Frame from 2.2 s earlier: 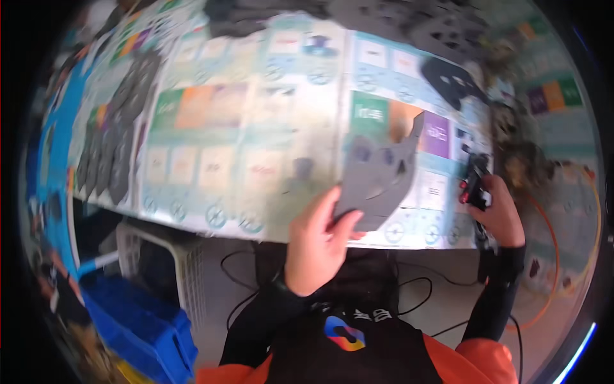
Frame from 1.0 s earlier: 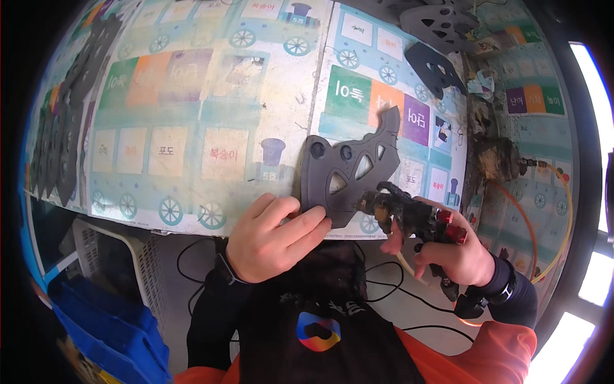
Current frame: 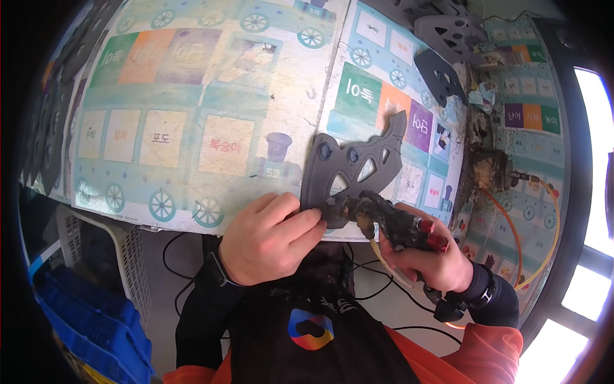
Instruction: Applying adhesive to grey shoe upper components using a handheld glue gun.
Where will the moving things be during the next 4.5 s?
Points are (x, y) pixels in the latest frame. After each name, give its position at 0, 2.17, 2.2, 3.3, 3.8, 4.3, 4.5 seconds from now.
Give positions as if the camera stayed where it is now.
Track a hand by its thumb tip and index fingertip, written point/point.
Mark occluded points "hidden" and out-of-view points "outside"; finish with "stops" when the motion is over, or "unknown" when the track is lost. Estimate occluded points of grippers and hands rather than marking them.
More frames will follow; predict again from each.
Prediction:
black glue spray gun with red knobs: (400, 225) (436, 194) (436, 194) (416, 202) (406, 211) (508, 192) (522, 177)
left hand: (302, 235)/(319, 225) (303, 231)/(317, 225) (303, 231)/(318, 225) (305, 237)/(315, 225) (300, 236)/(317, 225) (293, 192)/(310, 150) unknown
right hand: (393, 258)/(380, 232) (426, 225)/(418, 206) (426, 226)/(417, 207) (407, 241)/(402, 219) (394, 247)/(390, 229) (497, 207)/(504, 186) (513, 207)/(512, 190)

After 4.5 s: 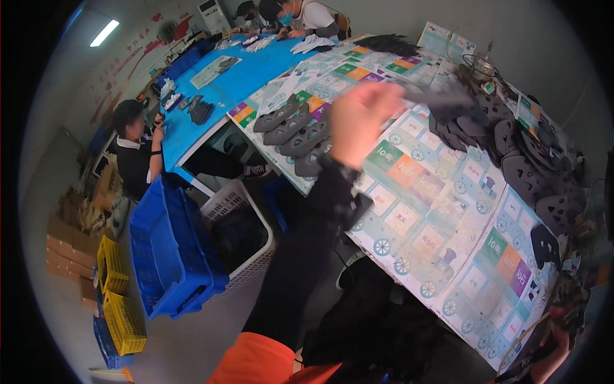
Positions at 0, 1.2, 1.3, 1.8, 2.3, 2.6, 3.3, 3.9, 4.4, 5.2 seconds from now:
black glue spray gun with red knobs: (570, 305) (561, 351) (560, 358) (573, 331) (510, 322) (488, 323) (486, 320) (503, 317) (515, 313) (517, 302)
grey shoe upper piece with cutouts: (432, 96) (374, 101) (374, 101) (374, 101) hidden hidden hidden hidden hidden hidden
grey shoe upper piece with cutouts: (545, 247) (549, 249) (548, 252) (513, 291) (475, 285) (471, 290) stops
left hand: (397, 96)/(395, 92) (536, 248)/(532, 214) (533, 248)/(532, 218) (479, 284)/(499, 277) (438, 306)/(450, 301) (435, 311)/(440, 309) (432, 312)/(438, 310) (430, 311)/(441, 309) (438, 307)/(439, 307) (440, 307)/(440, 306)
right hand: (559, 329)/(562, 317) (546, 365)/(558, 340) (544, 372)/(557, 346) (562, 347)/(570, 315) (497, 344)/(494, 322) (479, 342)/(475, 327) (475, 336)/(474, 327) (489, 336)/(491, 323) (501, 332)/(503, 318) (503, 319)/(504, 308)

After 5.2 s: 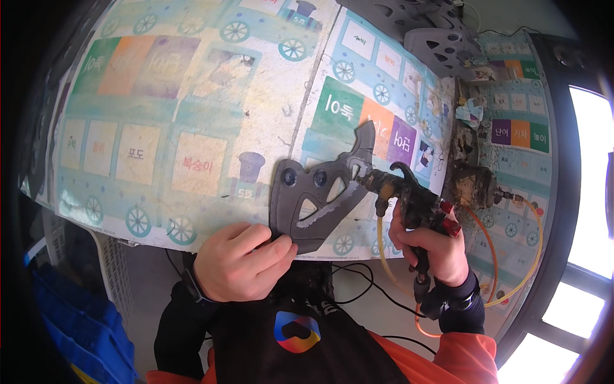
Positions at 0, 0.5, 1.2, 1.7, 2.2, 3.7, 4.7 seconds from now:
black glue spray gun with red knobs: (417, 202) (413, 209) (391, 231) (385, 225) (375, 244) hidden (509, 256)
grey shoe upper piece with cutouts: (321, 194) (324, 194) (328, 192) (331, 190) (335, 189) hidden hidden
left hand: (284, 249)/(283, 251) (285, 250)/(283, 252) (284, 251)/(284, 250) (275, 258)/(291, 249) (279, 258)/(293, 250) unknown
right hand: (402, 236)/(395, 213) (399, 245)/(392, 220) (379, 262)/(374, 241) (372, 257)/(364, 232) (365, 274)/(356, 247) unknown

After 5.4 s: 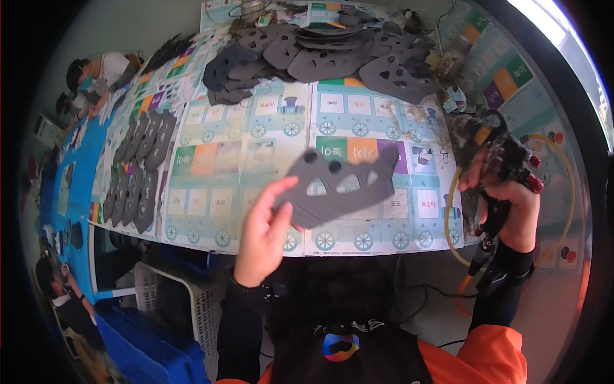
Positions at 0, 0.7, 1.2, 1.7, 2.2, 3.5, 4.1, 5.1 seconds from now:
black glue spray gun with red knobs: (501, 158) (409, 206) (373, 237) (370, 239) (377, 231) (406, 200) (401, 190) (390, 204)
grey shoe upper piece with cutouts: (338, 190) (345, 210) (348, 214) (346, 213) stops
left hand: (290, 203)/(295, 176) (312, 247)/(320, 237) (315, 258)/(318, 250) stops
right hand: (501, 190)/(481, 156) (411, 238)/(392, 215) (377, 261)/(362, 249) (368, 261)/(361, 248) (374, 257)/(369, 245) (402, 230)/(396, 214) (399, 216)/(393, 207) (386, 233)/(380, 217)

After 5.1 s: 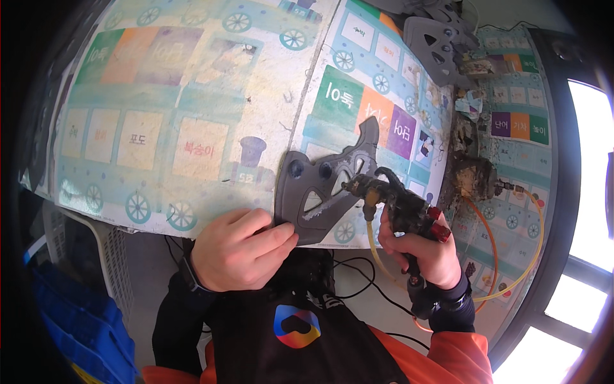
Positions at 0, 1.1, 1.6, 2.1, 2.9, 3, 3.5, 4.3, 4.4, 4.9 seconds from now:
black glue spray gun with red knobs: (405, 207) (377, 229) (390, 228) (476, 203) (469, 192) (471, 196) (483, 227) (524, 211) (478, 217) (384, 232)
grey shoe upper piece with cutouts: hidden hidden outside outside outside outside outside (351, 175) (339, 176) (330, 178)
left hand: (275, 247)/(291, 239) (276, 247)/(291, 239) (278, 239)/(297, 237) (240, 74)/(217, 40) unknown
right hand: (391, 243)/(385, 216) (365, 256)/(361, 237) (389, 266)/(374, 231) (473, 232)/(464, 196) (462, 221)/(465, 204) (462, 223)/(467, 201) (468, 252)/(468, 221) (505, 252)/(506, 204) (463, 254)/(454, 213) (382, 266)/(362, 229)

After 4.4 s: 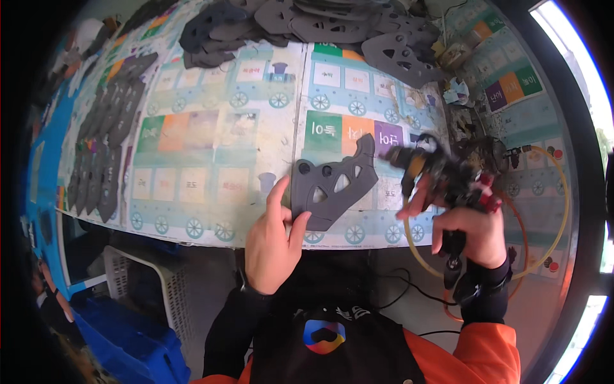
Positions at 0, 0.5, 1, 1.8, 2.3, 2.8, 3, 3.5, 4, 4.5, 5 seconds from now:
black glue spray gun with red knobs: (447, 180) (382, 224) (371, 221) (383, 216) (397, 205) (408, 191) (410, 185) (402, 178) (401, 188) (394, 187) (384, 207)
left hand: (302, 213)/(298, 201) (300, 238)/(304, 232) (300, 246)/(304, 237) (299, 244)/(304, 236) (299, 245)/(304, 236) (299, 243)/(304, 236) (299, 242)/(304, 236) (302, 241)/(303, 238) (298, 244)/(305, 236) stops
right hand: (445, 220)/(422, 185) (383, 253)/(365, 227) (364, 249)/(359, 236) (377, 245)/(370, 227) (389, 237)/(383, 219) (402, 221)/(395, 206) (405, 213)/(400, 203) (400, 206)/(392, 196) (396, 216)/(390, 205) (388, 221)/(379, 202) (379, 239)/(372, 221)

